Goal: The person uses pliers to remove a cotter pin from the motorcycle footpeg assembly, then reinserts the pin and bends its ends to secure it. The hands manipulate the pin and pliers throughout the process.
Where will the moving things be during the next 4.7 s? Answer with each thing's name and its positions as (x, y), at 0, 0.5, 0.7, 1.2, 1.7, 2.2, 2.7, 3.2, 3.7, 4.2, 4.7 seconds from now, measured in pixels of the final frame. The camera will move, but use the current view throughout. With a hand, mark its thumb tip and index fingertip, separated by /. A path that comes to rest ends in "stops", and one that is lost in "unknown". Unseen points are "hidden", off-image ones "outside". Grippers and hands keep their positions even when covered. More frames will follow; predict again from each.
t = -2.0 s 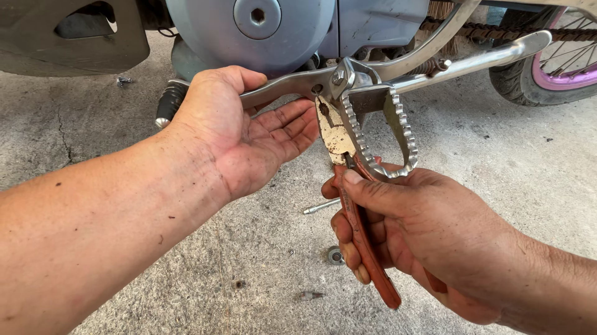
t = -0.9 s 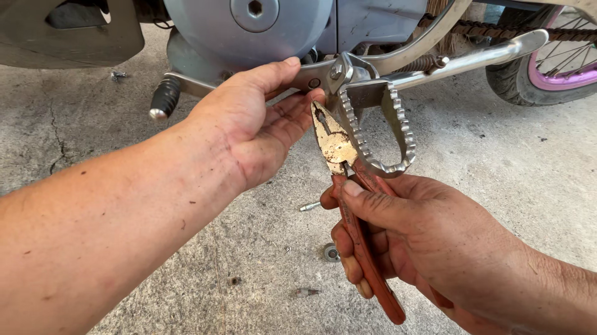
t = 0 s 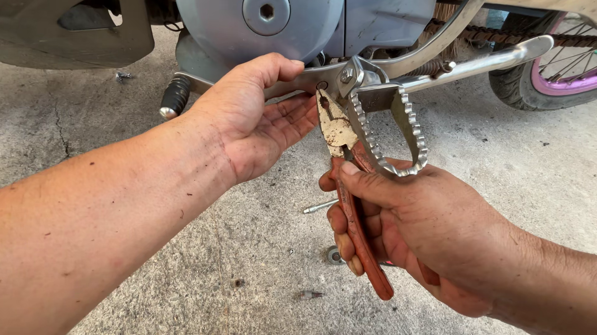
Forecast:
red-handled pliers: (351, 172) (342, 171) (340, 172) (339, 171) (337, 170) (341, 170) (337, 170) (340, 171) (342, 176) (342, 167) (341, 172)
right hand: (355, 164)/(340, 191) (346, 161)/(331, 189) (342, 167)/(326, 190) (346, 160)/(327, 187) (339, 163)/(318, 185) (346, 158)/(328, 187) (338, 167)/(322, 190) (353, 165)/(332, 191) (341, 164)/(326, 191) (349, 163)/(327, 190) (344, 154)/(322, 185)

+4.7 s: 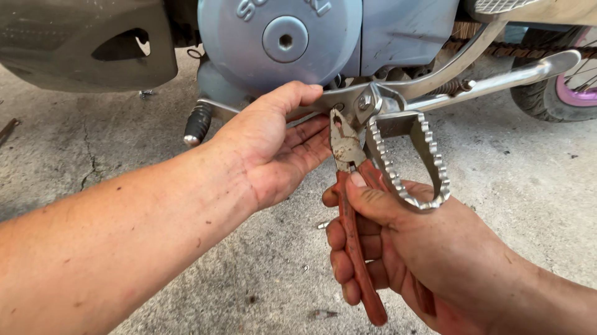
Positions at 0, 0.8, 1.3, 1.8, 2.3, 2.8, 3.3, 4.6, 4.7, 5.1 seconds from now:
red-handled pliers: (354, 190) (353, 195) (356, 189) (353, 187) (351, 184) (353, 180) (356, 185) (359, 184) (359, 180) (358, 178)
left hand: (314, 89)/(319, 101) (311, 80)/(312, 99) (310, 80)/(313, 102) (311, 80)/(318, 100) (313, 86)/(319, 99) (310, 82)/(315, 99) (309, 88)/(313, 100) (342, 149)/(376, 180) (345, 151)/(377, 175) (338, 135)/(365, 178)
right hand: (356, 172)/(335, 202) (357, 188)/(339, 210) (363, 175)/(343, 203) (361, 182)/(341, 204) (355, 168)/(324, 196) (362, 169)/(338, 197) (362, 177)/(339, 198) (339, 192)/(344, 217) (339, 191)/(342, 220) (353, 201)/(334, 214)

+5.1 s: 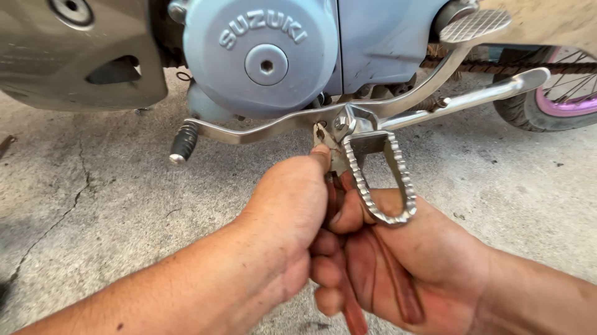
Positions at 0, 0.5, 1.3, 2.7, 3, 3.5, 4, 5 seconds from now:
red-handled pliers: (341, 194) (336, 198) (341, 195) (343, 183) (339, 170) (342, 200) (335, 211) (342, 200)
left hand: (323, 150)/(349, 193) (313, 158)/(345, 205) (318, 150)/(352, 198) (341, 144)/(358, 172) (320, 112)/(344, 162) (328, 127)/(353, 169) (322, 149)/(346, 198) (335, 135)/(342, 172)
right hand: (336, 217)/(317, 230) (352, 232)/(298, 216) (357, 225)/(315, 223) (335, 202)/(343, 232) (344, 178)/(305, 188) (353, 220)/(298, 217) (335, 229)/(287, 244) (349, 211)/(317, 213)

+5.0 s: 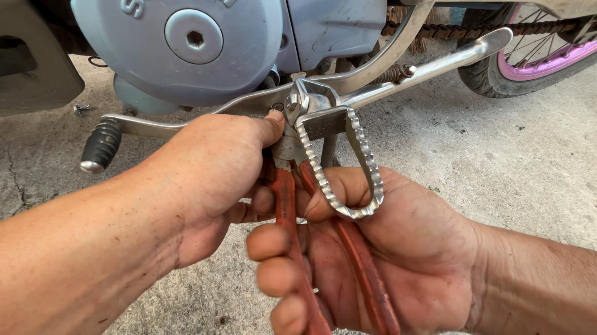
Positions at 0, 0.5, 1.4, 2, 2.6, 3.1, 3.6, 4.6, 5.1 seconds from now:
red-handled pliers: (296, 188) (306, 188) (296, 212) (296, 195) (281, 202) (282, 187) (290, 190) (295, 201) (292, 189)
left hand: (285, 113)/(298, 155) (281, 126)/(301, 151) (274, 126)/(284, 140) (278, 109)/(301, 149) (268, 132)/(277, 166) (257, 136)/(259, 147) (267, 135)/(285, 144) (278, 150)/(288, 144) (273, 132)/(280, 151)
right hand: (300, 201)/(263, 207) (303, 233)/(295, 229) (298, 238)/(265, 228) (333, 172)/(225, 190) (294, 181)/(213, 207) (330, 181)/(238, 189) (322, 181)/(248, 217) (307, 219)/(268, 221) (314, 180)/(271, 198)

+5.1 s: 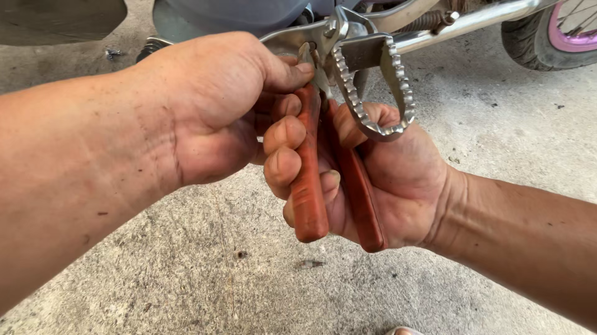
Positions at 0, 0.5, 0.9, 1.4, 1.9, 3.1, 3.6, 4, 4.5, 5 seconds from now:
red-handled pliers: (321, 119) (305, 134) (302, 132) (304, 137) (323, 137) (337, 129) (334, 131) (326, 132) (334, 135) (334, 138)
left hand: (304, 68)/(309, 88) (290, 87)/(311, 106) (293, 85)/(312, 99) (308, 74)/(319, 97) (307, 75)/(317, 88) (297, 59)/(312, 77) (302, 61)/(314, 76) (299, 70)/(307, 82) (302, 77)/(313, 82) (305, 80)/(318, 82)
right hand: (346, 99)/(302, 121) (302, 144)/(253, 168) (292, 145)/(265, 158) (289, 156)/(267, 154) (325, 170)/(320, 175) (369, 100)/(326, 126) (339, 140)/(324, 148) (340, 151)/(284, 142) (341, 156)/(317, 149) (344, 173)/(320, 167)

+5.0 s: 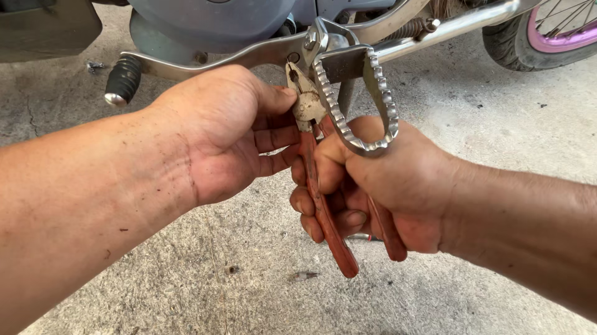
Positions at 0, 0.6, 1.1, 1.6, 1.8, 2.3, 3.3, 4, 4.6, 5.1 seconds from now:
red-handled pliers: (320, 147) (318, 142) (310, 152) (313, 152) (312, 150) (311, 136) (319, 121) (306, 130) (301, 145) (298, 143)
left hand: (290, 89)/(303, 91) (299, 82)/(309, 85) (287, 94)/(302, 101) (291, 91)/(303, 97) (292, 86)/(307, 96) (284, 80)/(320, 116) (296, 73)/(327, 94) (291, 78)/(319, 102) (290, 87)/(317, 117) (283, 101)/(313, 129)
right hand: (331, 182)/(307, 176) (318, 171)/(311, 173) (321, 184)/(285, 178) (315, 177)/(288, 181) (316, 175)/(288, 177) (306, 166)/(294, 164) (317, 160)/(310, 165) (313, 158)/(294, 155) (314, 171)/(284, 185) (314, 162)/(279, 177)

